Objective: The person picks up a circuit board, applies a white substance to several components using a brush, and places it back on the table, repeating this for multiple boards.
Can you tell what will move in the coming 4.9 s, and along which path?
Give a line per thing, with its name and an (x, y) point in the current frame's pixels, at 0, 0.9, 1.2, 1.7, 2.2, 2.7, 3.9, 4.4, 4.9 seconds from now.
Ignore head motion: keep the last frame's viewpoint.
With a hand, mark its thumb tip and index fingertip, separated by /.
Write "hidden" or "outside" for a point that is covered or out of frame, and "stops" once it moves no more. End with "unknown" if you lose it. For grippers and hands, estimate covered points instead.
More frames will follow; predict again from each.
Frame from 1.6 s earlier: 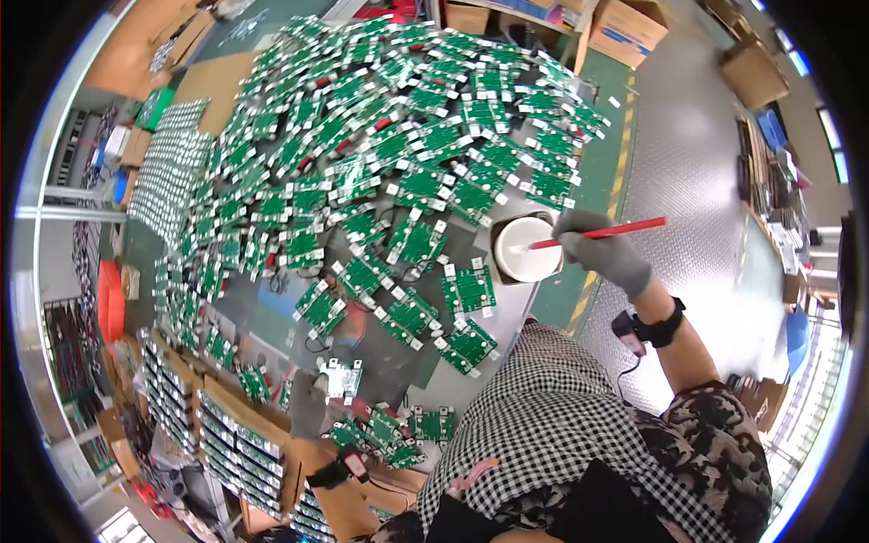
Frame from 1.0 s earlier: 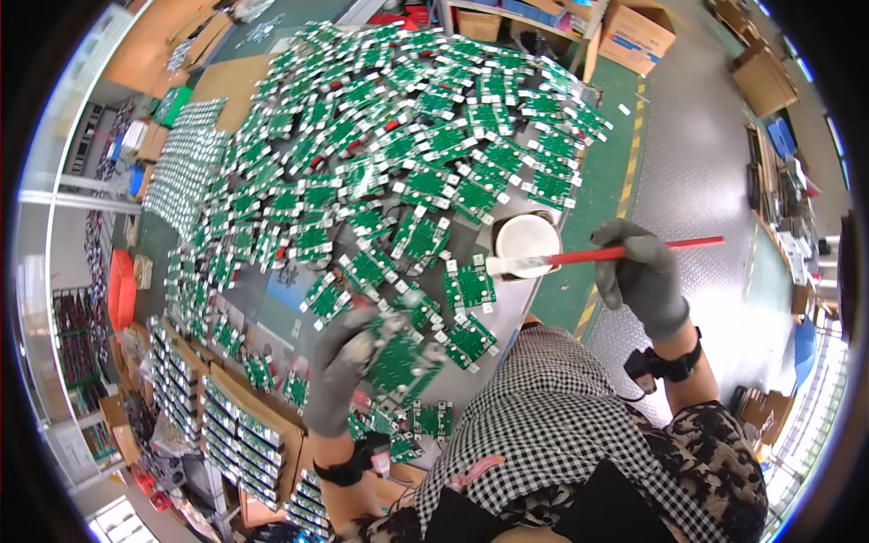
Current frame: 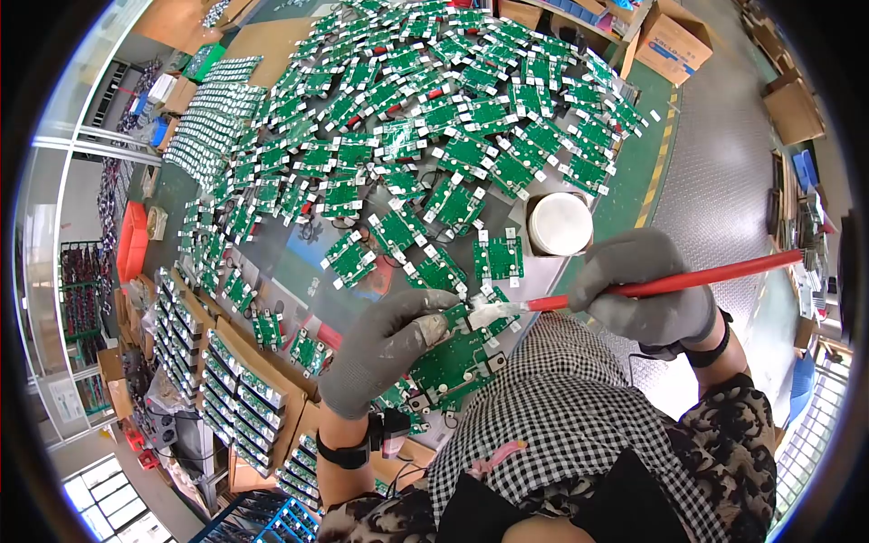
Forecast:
red-handled brush: (638, 289) (649, 314) (634, 298) (603, 326) (597, 331) (606, 299) (614, 236) (667, 227) (636, 222)
green circuit board: (451, 356) (430, 349) (428, 347) (408, 258) (398, 263) (397, 271) (311, 242) stops
green circuit board: (269, 329) (269, 329) (269, 329) (269, 329) (269, 329) (269, 329) (269, 329) (263, 313) (292, 308)
left hand: (444, 325)/(453, 305) (418, 314)/(427, 293) (416, 315)/(428, 294) (398, 295)/(378, 250) (395, 304)/(369, 258) (384, 315)/(360, 268) (284, 275)/(273, 272) (267, 312)/(252, 319) (300, 322)/(288, 312)
right hand: (602, 306)/(592, 310) (606, 330)/(594, 335) (590, 324)/(583, 324) (577, 322)/(560, 317) (572, 325)/(555, 327) (581, 293)/(563, 293) (603, 222)/(594, 230) (669, 205)/(655, 213) (607, 215)/(595, 222)

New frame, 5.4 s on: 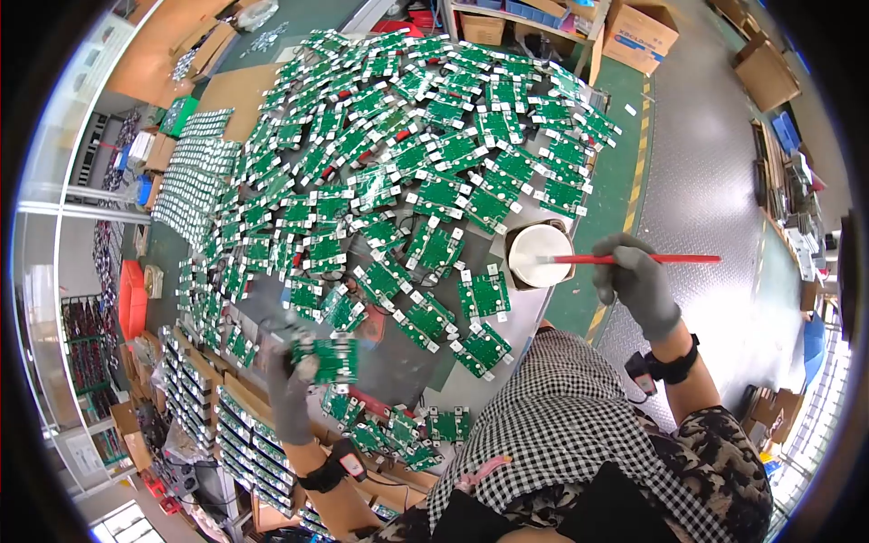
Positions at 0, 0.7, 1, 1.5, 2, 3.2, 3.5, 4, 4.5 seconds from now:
red-handled brush: (625, 259) (599, 342) (588, 349) (595, 370) (588, 367) (573, 380) (548, 373) (537, 328) (576, 255)
green circuit board: (326, 361) (433, 417) (433, 419) (424, 417) (392, 368) (383, 346) (373, 348) (260, 311) (270, 302)
left hand: (310, 361)/(298, 339) (431, 406)/(413, 384) (429, 409)/(410, 385) (416, 402)/(399, 383) (378, 375)/(372, 332) (366, 371)/(362, 340) (358, 370)/(355, 340) (254, 324)/(260, 318) (294, 361)/(287, 353)
right hand: (621, 249)/(595, 250) (554, 366)/(536, 366) (553, 373)/(534, 374) (556, 393)/(544, 398) (552, 378)/(540, 379) (539, 376)/(524, 374) (526, 374)/(508, 369) (523, 325)/(514, 329) (555, 247)/(551, 248)

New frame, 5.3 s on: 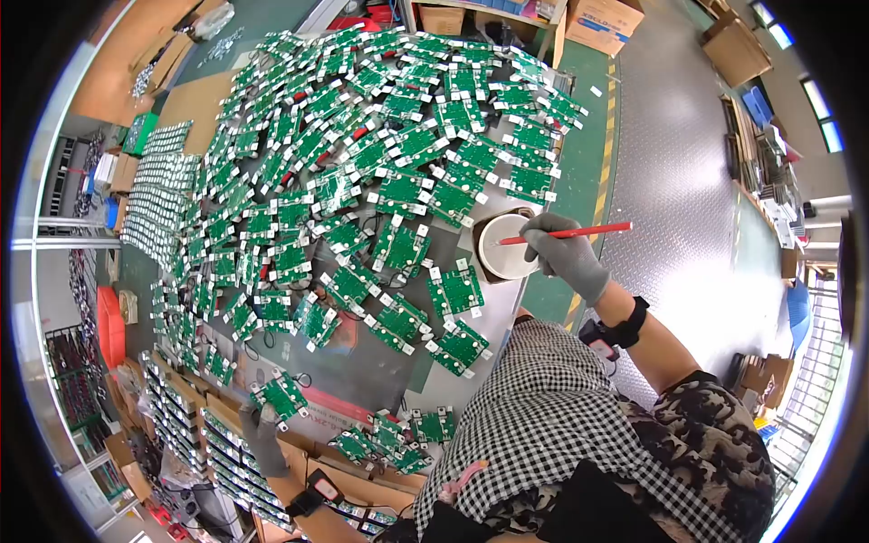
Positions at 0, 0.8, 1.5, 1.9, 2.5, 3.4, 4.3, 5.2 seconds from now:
red-handled brush: (565, 235) (564, 327) (573, 353) (574, 354) (557, 372) (554, 396) (553, 339) (600, 276)
green circuit board: (281, 398) (415, 419) (403, 432) (389, 432) (344, 360) (338, 362) (264, 385) (262, 353)
left hand: (274, 409)/(266, 402) (402, 400)/(407, 364) (395, 411)/(402, 377) (377, 411)/(383, 375) (342, 391)/(326, 341) (337, 397)/(310, 353) (276, 394)/(264, 384) (347, 433)/(330, 425)
right hand: (534, 234)/(528, 236) (544, 339)/(525, 344) (533, 380)/(520, 379) (536, 385)/(521, 387) (539, 377)/(519, 376) (513, 394)/(498, 395) (528, 336)/(513, 339) (575, 265)/(561, 267)

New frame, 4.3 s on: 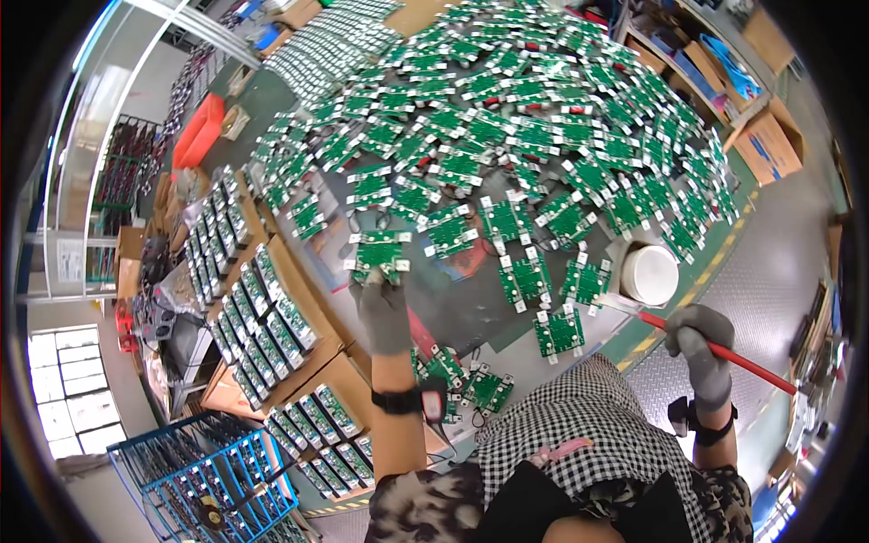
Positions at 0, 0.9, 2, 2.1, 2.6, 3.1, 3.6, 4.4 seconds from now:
red-handled brush: (702, 343) (735, 322) (611, 318) (614, 324) (605, 344) (618, 352) (652, 319) (709, 291)
green circuit board: (377, 254) (371, 229) stops
green circuit board: hidden (397, 354) (566, 346) (569, 349) (574, 363) (579, 372) (610, 316) (570, 320)
left hand: (380, 270)/(372, 253) (397, 352)/(385, 335) (537, 356)/(519, 319) (539, 359)/(528, 329) (540, 329)/(537, 324) (555, 322)/(554, 330) (575, 332)/(555, 280) (539, 302)/(537, 279)
right hand: (686, 333)/(673, 331) (726, 305)/(711, 303) (571, 314)/(572, 281) (581, 318)/(580, 288) (578, 337)/(581, 309) (588, 348)/(592, 325) (614, 315)/(640, 288) (692, 278)/(685, 278)

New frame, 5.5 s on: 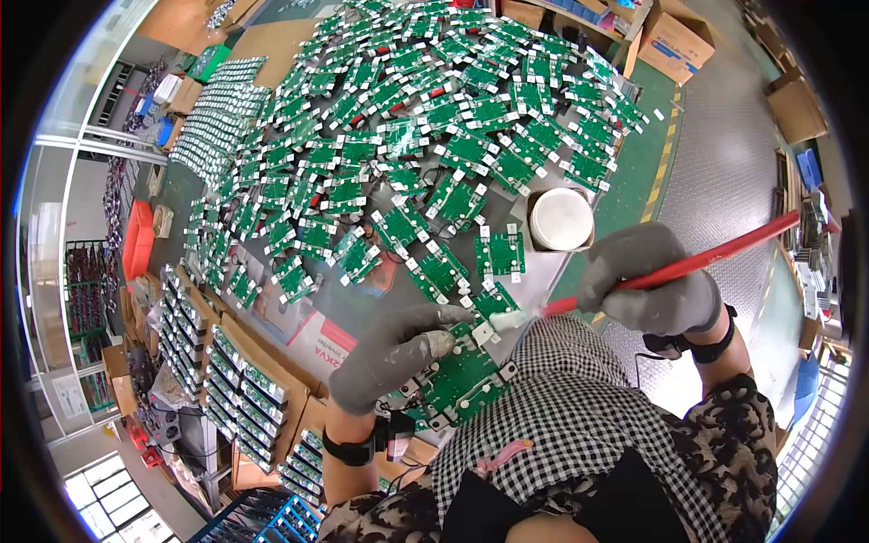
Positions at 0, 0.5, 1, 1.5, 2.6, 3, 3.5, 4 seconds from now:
red-handled brush: (649, 280) (646, 303) (644, 311) (625, 324) (610, 316) (586, 323) (532, 318) (572, 292)
green circuit board: (459, 375) (445, 356) (436, 361) (385, 273) (372, 273) (329, 290) (252, 348) (247, 284)
left hand: (450, 342)/(468, 318) (432, 331)/(451, 312) (428, 333)/(446, 311) (387, 300)/(375, 265) (373, 314)/(358, 275) (360, 320)/(347, 282) (307, 345)/(302, 326) (265, 293)/(266, 289)
right hand: (613, 306)/(596, 305) (609, 334)/(591, 335) (598, 341)/(585, 346) (598, 326)/(583, 325) (586, 310)/(571, 308) (567, 321)/(551, 319) (509, 318)/(496, 315) (550, 290)/(542, 293)

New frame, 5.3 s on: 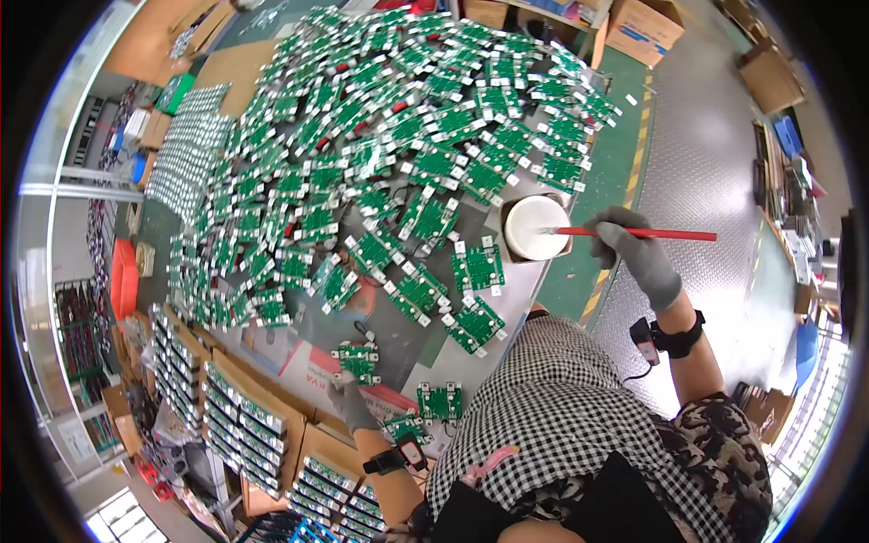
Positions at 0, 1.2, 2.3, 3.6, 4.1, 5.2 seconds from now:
red-handled brush: (627, 232) (559, 280) (569, 320) (543, 351) (521, 335) (623, 266)
green circuit board: (357, 360) (408, 398) (381, 396) (341, 325) (342, 330) (306, 337)
left hand: (348, 369)/(350, 374) (415, 375)/(410, 331) (394, 380)/(395, 341) (343, 341)/(340, 304) (340, 350)/(337, 315) (358, 244)/(361, 232)
right hand: (606, 227)/(594, 230) (551, 273)/(528, 284) (535, 352)/(521, 355) (514, 350)/(496, 350) (494, 344)/(481, 338) (607, 265)/(588, 272)

